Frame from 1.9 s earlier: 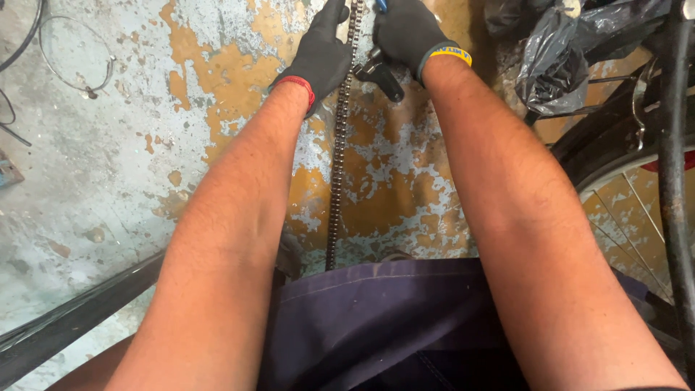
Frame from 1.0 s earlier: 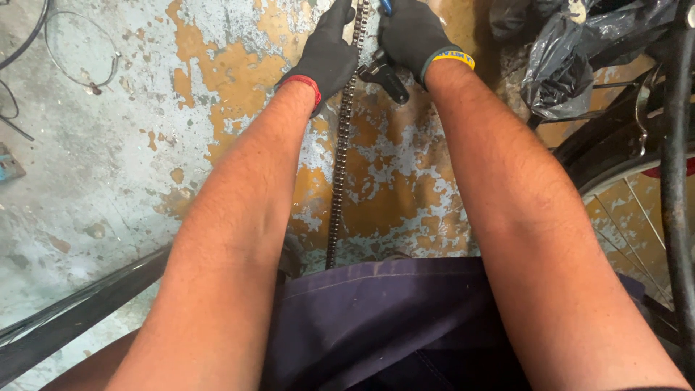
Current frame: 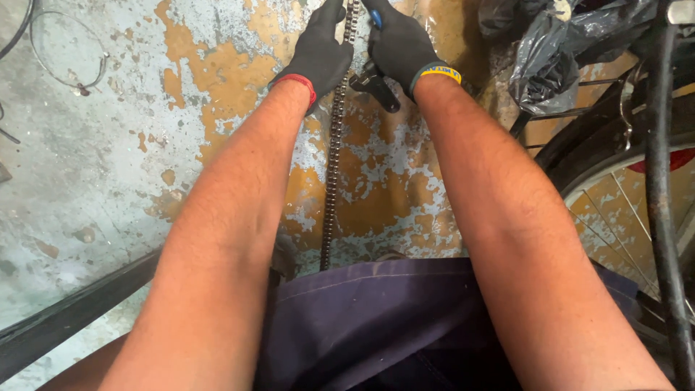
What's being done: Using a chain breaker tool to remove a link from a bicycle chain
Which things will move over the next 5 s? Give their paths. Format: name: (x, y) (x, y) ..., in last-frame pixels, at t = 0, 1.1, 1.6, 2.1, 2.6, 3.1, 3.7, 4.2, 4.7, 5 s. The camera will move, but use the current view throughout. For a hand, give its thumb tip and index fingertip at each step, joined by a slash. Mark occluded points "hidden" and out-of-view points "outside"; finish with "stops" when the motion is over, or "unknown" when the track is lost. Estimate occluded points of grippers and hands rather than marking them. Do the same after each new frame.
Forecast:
chain breaker tool with blue handle: (370, 78) (373, 79) (374, 60) (360, 65) (342, 96) (339, 96) (345, 97) (343, 99) (349, 96) (350, 98)
silver bicycle chain: (332, 152) (332, 165) (333, 164) (309, 190) (309, 200) (305, 205) (305, 206) (308, 205) (308, 209) (300, 224)
left hand: (339, 50)/outside outside/(346, 14) (343, 32)/(334, 15) (310, 89)/(308, 58) (311, 113)/(305, 66) (316, 119)/(310, 76) (321, 121)/(320, 65) (313, 112)/(313, 67) (320, 105)/(313, 50) (341, 129)/(317, 47)
right hand: (380, 32)/(360, 0) (395, 36)/(381, 29) (397, 13)/outside (383, 6)/outside (369, 36)/outside (367, 35)/outside (369, 38)/outside (368, 42)/outside (382, 34)/outside (377, 31)/outside

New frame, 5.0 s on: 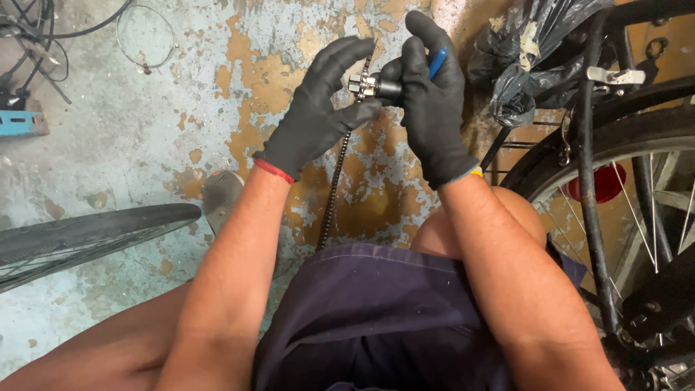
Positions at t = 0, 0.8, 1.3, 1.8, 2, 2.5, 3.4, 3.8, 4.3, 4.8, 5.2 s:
chain breaker tool with blue handle: (386, 88) (382, 104) (386, 108) (383, 108) (385, 114) (407, 115) (413, 120) (391, 108) (409, 113) (411, 115) (411, 136)
silver bicycle chain: (339, 168) (335, 189) (335, 185) (333, 190) (329, 205) (335, 209) (326, 212) (330, 211) (334, 201) (330, 209) (327, 214)
left hand: (378, 105)/(374, 49) (375, 111)/(367, 92) (373, 97)/(359, 86) (366, 87)/(361, 86) (372, 90)/(371, 87) (393, 93)/(381, 92) (403, 103)/(381, 95) (399, 103)/(381, 96) (408, 118)/(396, 94) (398, 111)/(381, 97) (400, 119)/(380, 110)
right hand: (414, 43)/(409, 19) (409, 63)/(392, 71) (404, 97)/(390, 144) (423, 126)/(428, 72) (398, 100)/(386, 94) (411, 133)/(413, 96) (405, 138)/(414, 89) (425, 107)/(398, 105) (429, 104)/(412, 117) (453, 113)/(448, 64) (409, 153)/(403, 120)

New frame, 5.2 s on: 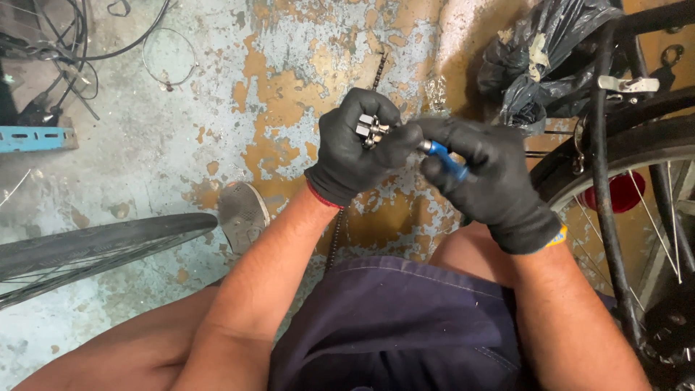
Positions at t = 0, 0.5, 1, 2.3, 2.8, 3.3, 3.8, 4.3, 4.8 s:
chain breaker tool with blue handle: (421, 144) (420, 153) (418, 119) (413, 136) (422, 138) (410, 126) (414, 126) (416, 132) (425, 136)
left hand: (410, 128)/(390, 120) (420, 131)/(391, 126) (403, 85)/(385, 94) (409, 104)/(386, 107) (421, 106)/(395, 111) (396, 92)/(380, 100) (402, 92)/(384, 101) (411, 100)/(390, 106) (425, 110)/(401, 105)
right hand: (419, 160)/(413, 129) (440, 105)/(423, 186) (419, 141)/(428, 92) (423, 113)/(402, 147) (420, 119)/(413, 142) (401, 145)/(411, 116) (411, 141)/(426, 89) (430, 100)/(423, 148) (432, 94)/(411, 138)

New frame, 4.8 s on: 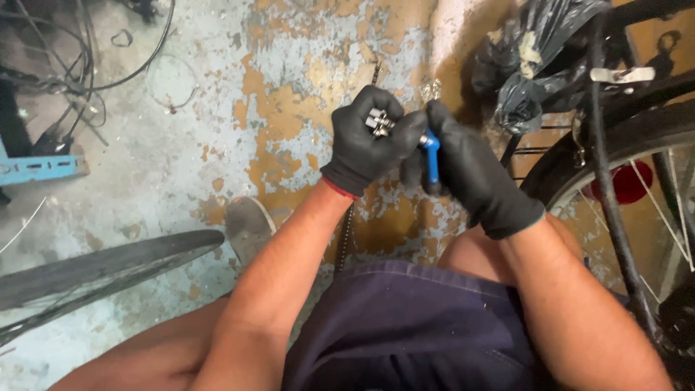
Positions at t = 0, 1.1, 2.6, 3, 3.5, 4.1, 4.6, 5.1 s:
chain breaker tool with blue handle: (422, 140) (419, 139) (404, 117) (409, 120) (399, 136) (409, 127) (388, 111) (380, 110)
left hand: (419, 114)/(396, 111) (414, 114)/(394, 119) (396, 92)/(377, 104) (401, 93)/(382, 105) (403, 104)/(382, 110) (396, 95)/(378, 101) (380, 89)/(369, 100) (395, 106)/(367, 100)
right hand: (426, 98)/(409, 142) (419, 115)/(412, 148) (402, 181)/(415, 99) (386, 159)/(409, 94) (428, 96)/(410, 156) (406, 109)/(403, 122) (408, 128)/(396, 118) (404, 152)/(383, 137)

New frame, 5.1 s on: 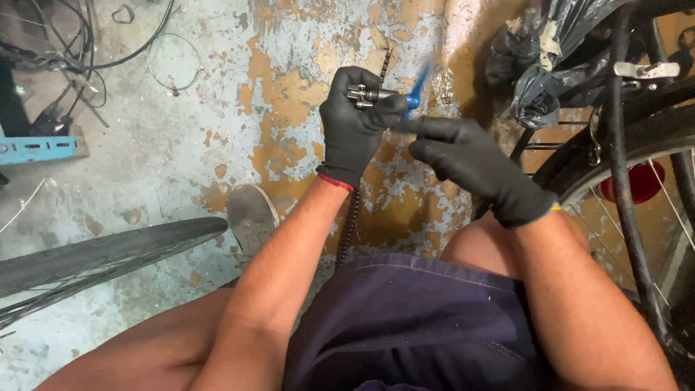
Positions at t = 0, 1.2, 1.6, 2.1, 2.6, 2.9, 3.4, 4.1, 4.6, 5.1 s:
chain breaker tool with blue handle: (389, 99) (401, 98) (402, 94) (404, 86) (401, 108) (388, 110) (390, 107) (388, 107) (383, 114) (374, 112)
silver bicycle chain: (352, 210) (348, 218) (347, 213) (346, 215) (346, 211) (350, 192) (351, 181) (351, 179) (350, 187) (348, 186)
left hand: (405, 96)/(376, 89) (420, 111)/(388, 66) (401, 107)/(383, 67) (402, 103)/(380, 74) (395, 99)/(377, 74) (371, 83)/(373, 65) (375, 105)/(350, 131) (359, 92)/(372, 127) (362, 89)/(369, 89) (352, 85)/(377, 115)
right hand: (413, 144)/(391, 128) (399, 105)/(380, 69) (406, 91)/(381, 75) (444, 69)/(397, 86) (394, 120)/(390, 107) (400, 106)/(396, 95) (400, 105)/(395, 96) (400, 95)/(394, 94) (394, 112)/(393, 102) (374, 159)/(365, 128)

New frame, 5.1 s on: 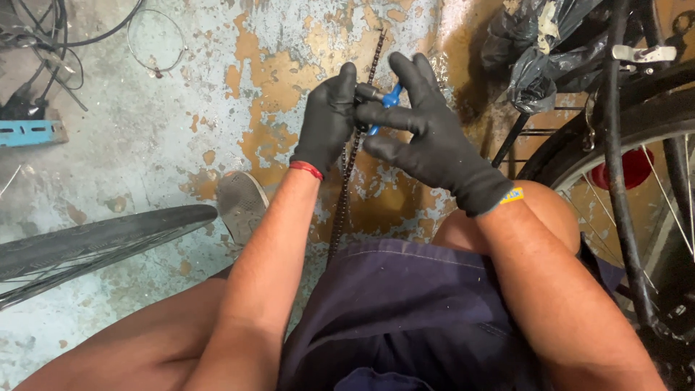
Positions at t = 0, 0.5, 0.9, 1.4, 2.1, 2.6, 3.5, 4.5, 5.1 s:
chain breaker tool with blue handle: (371, 95) (363, 91) (367, 95) (346, 97) (332, 80) (318, 68) (405, 52) stops
silver bicycle chain: (344, 172) (343, 170) (344, 169) (340, 167) (332, 157) (331, 156) (352, 117) hidden hidden
left hand: (349, 66)/(375, 99) (344, 66)/(371, 91) (352, 66)/(376, 97) (319, 66)/(339, 71) (293, 90)/(313, 77) (284, 90)/(294, 66) (332, 7)/outside unknown
right hand: (371, 145)/(362, 112) (406, 75)/(395, 58) (379, 127)/(370, 85) (332, 108)/(356, 107) (331, 74)/(335, 88) (350, 48)/(344, 34) (357, 82)/(332, 145) outside unknown

